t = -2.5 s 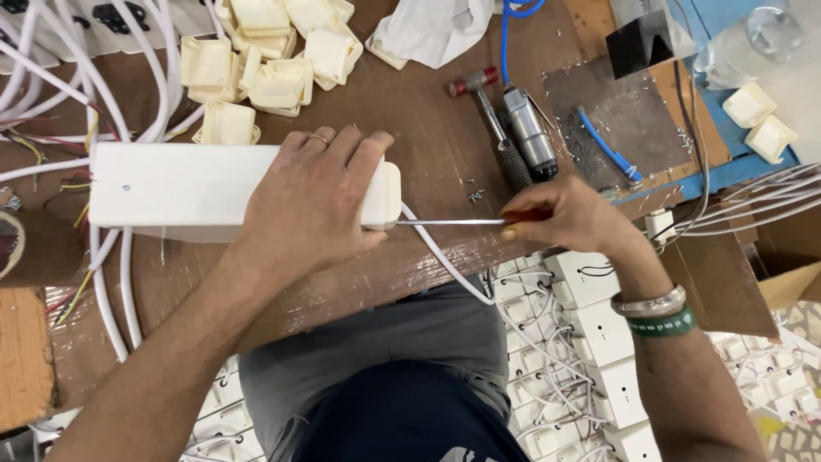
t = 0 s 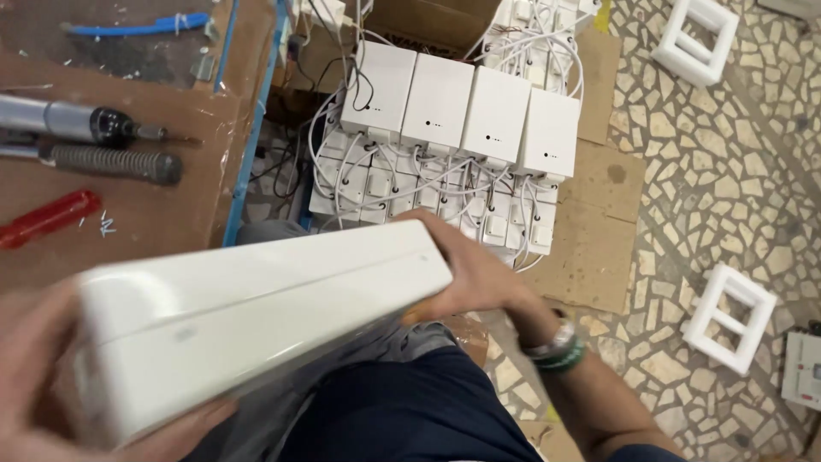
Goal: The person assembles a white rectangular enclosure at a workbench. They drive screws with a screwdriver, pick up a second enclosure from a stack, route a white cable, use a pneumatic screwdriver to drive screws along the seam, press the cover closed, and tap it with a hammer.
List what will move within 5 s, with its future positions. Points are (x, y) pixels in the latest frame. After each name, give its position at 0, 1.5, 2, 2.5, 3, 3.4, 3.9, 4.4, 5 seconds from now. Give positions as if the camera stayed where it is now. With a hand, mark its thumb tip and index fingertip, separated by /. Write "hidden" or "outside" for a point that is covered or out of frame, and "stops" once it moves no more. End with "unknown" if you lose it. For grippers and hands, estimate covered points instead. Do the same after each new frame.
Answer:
white rectangular enclosure: (263, 321) (377, 203) (385, 194) (369, 210) (348, 167) stops
left hand: (223, 423)/(148, 279) (283, 327)/(292, 305) (301, 352)/(304, 341) (294, 296)/(289, 291) (320, 243)/(307, 226) (273, 422)/(249, 418) outside outside outside
right hand: (413, 327)/(388, 234) (393, 211)/(392, 206) (399, 199)/(399, 194) (382, 216)/(405, 219) (346, 205)/(360, 202) (191, 265)/(189, 256) outside (21, 444)/(13, 431) (96, 348)/(98, 337)

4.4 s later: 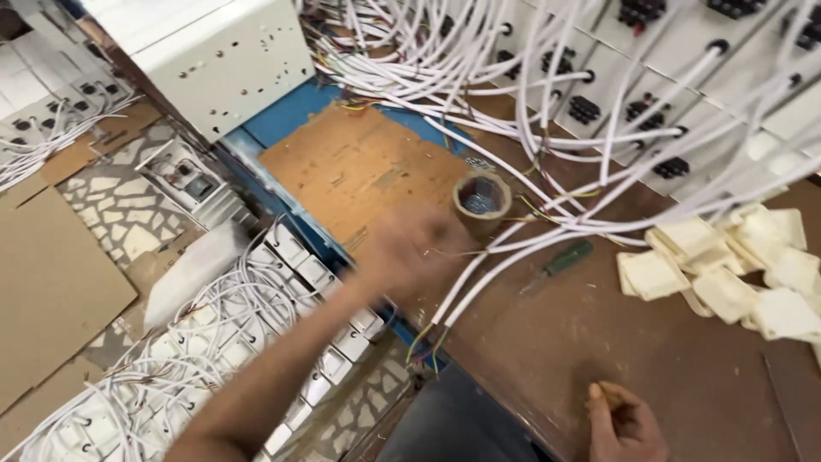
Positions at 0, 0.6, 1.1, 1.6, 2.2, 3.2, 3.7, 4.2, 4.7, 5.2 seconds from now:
white rectangular enclosure: (224, 64) (244, 67) (244, 79) (170, 199) (135, 400) (270, 378) (306, 379) outside outside outside
white cable: hidden hidden hidden (329, 92) (372, 266) (337, 177) outside outside outside outside
left hand: (449, 242)/(454, 233) (243, 80)/(190, 31) (245, 105)/(211, 72) (151, 241)/(112, 142) outside/(70, 304) (241, 440)/(213, 356) (220, 382)/(245, 300) (572, 432)/(670, 366) (602, 438)/(707, 389) outside/(679, 356)
right hand: (595, 396)/(604, 395) (582, 395)/(586, 397) (565, 395)/(574, 393) (546, 401)/(558, 391) (322, 246)/(342, 172) (292, 131)/(272, 84) outside unknown

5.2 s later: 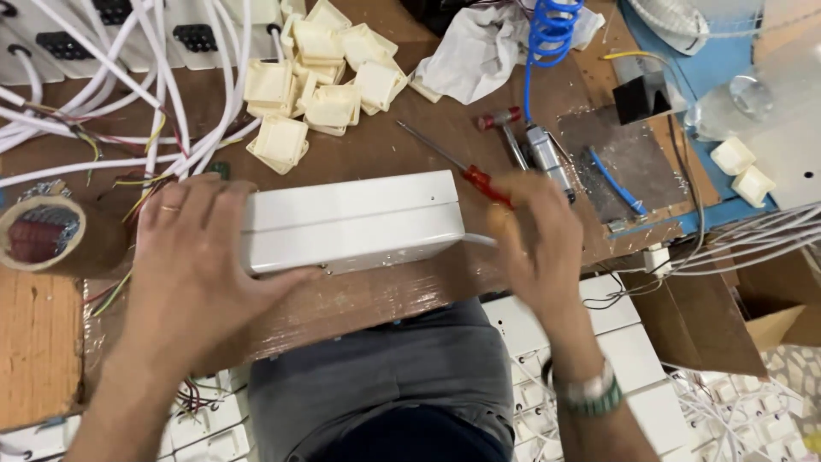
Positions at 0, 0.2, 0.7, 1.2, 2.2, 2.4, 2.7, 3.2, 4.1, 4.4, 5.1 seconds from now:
white rectangular enclosure: (321, 227) (315, 227) (332, 235) (327, 229) (329, 229) (324, 232) (323, 235) (323, 233) (317, 245) (318, 242) (317, 234)
red-headed hammer with black grip: (520, 160) (520, 160) (521, 178) (479, 79) (429, 62) (532, 106) (535, 145) (590, 82) (525, 190) (521, 181) (506, 173)
left hand: (308, 276)/(241, 184) (364, 261)/(278, 176) (428, 251)/(355, 185) (410, 249)/(335, 184) (416, 249)/(338, 179) (417, 251)/(337, 180) (417, 253)/(340, 184) (414, 252)/(335, 183) (419, 263)/(341, 188) (418, 261)/(343, 185) (416, 254)/(343, 179)
right hand: (491, 213)/(495, 186) (514, 176)/(532, 152) (539, 181)/(542, 176) (492, 135)/(473, 72) (465, 111)/(441, 47) (583, 144)/(555, 88) (599, 162)/(573, 113) (640, 150)/(641, 122) (541, 225)/(552, 200) (531, 214)/(543, 184) (495, 210)/(492, 205)

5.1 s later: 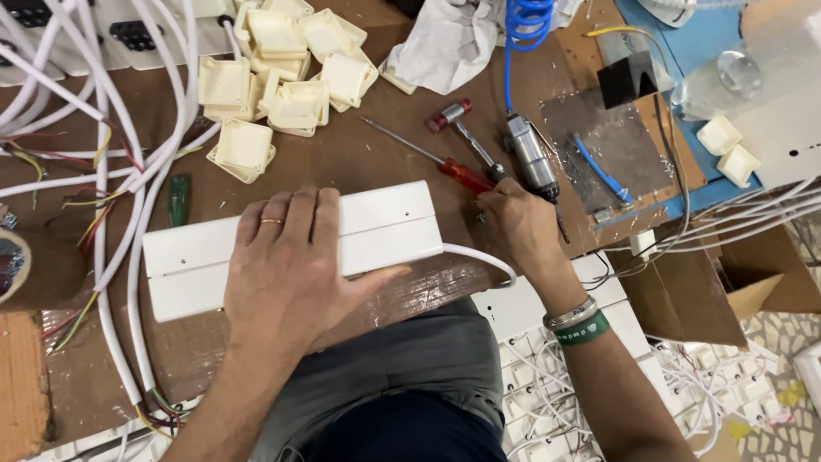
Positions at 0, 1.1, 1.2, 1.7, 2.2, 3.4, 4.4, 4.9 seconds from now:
left hand: (403, 267)/(321, 190) (405, 261)/(328, 187) (407, 264)/(329, 188) (413, 263)/(327, 192) (414, 264)/(327, 188) (413, 265)/(330, 191) (415, 265)/(332, 200) (414, 266)/(351, 192)
right hand: (486, 208)/(483, 203) (593, 185)/(589, 179) (601, 175)/(598, 167) (596, 134)/(592, 130) (612, 121)/(612, 115) (423, 212)/(411, 204) (423, 223)/(404, 211) (425, 224)/(404, 211)

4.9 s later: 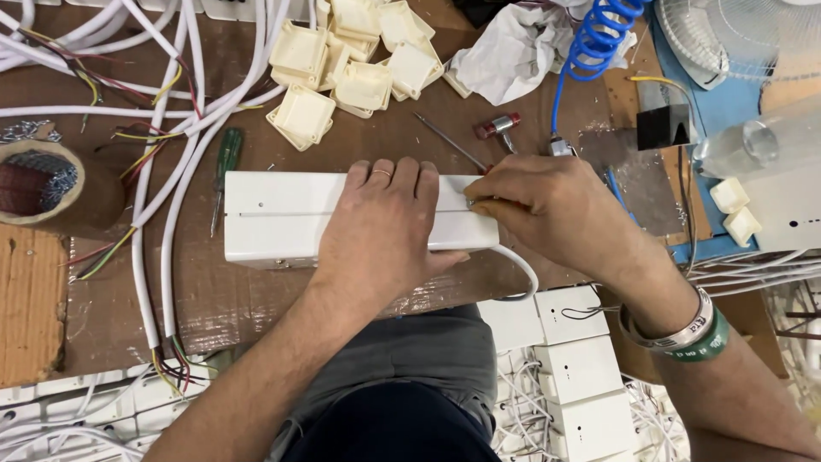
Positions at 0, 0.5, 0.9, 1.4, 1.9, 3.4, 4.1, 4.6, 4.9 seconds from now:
silver pneumatic screwdriver: (562, 149) (562, 149) (562, 149) (562, 149) (562, 149) (562, 149) (561, 172) (637, 148) (669, 167)
right hand: (492, 210)/(475, 193) (489, 207)/(478, 198) (486, 206)/(479, 201) (487, 211)/(474, 198) (490, 206)/(482, 204) (517, 191)/(512, 175) (555, 197)/(583, 187) (640, 177)/(618, 139) (613, 202)/(605, 157)

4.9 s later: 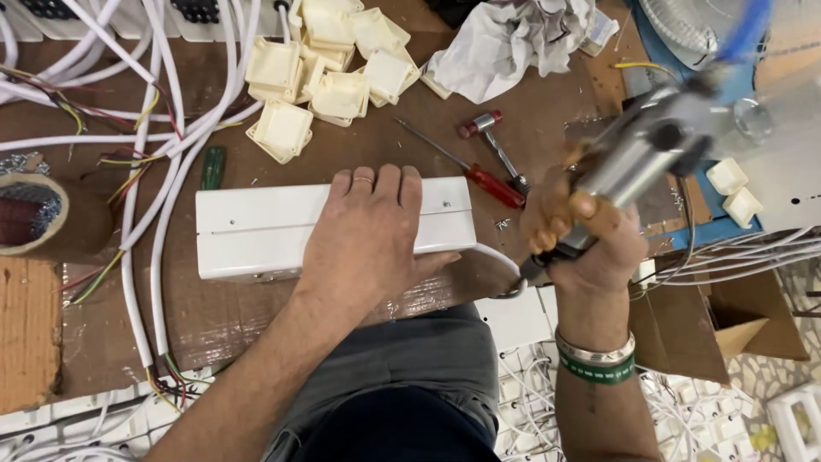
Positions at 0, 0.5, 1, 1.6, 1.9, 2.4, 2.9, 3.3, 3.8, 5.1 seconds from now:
silver pneumatic screwdriver: (635, 164) (632, 132) (606, 135) (580, 143) (573, 127) (584, 133) (562, 125) (568, 136) (563, 136) (566, 153)
left hand: (458, 254)/(396, 177) (459, 251)/(397, 174) (460, 249)/(396, 172) (458, 250)/(395, 174) (459, 250)/(395, 170) (450, 229)/(440, 185) (467, 256)/(417, 176) (453, 252)/(410, 192) stops
right hand: (577, 203)/(568, 158) (558, 129)/(576, 93) (536, 137)/(553, 98) (509, 210)/(490, 166) (490, 182)/(477, 132) (491, 153)/(501, 103) (471, 166)/(469, 119) (459, 179)/(483, 127) (457, 183)/(480, 129) (464, 188)/(504, 146)

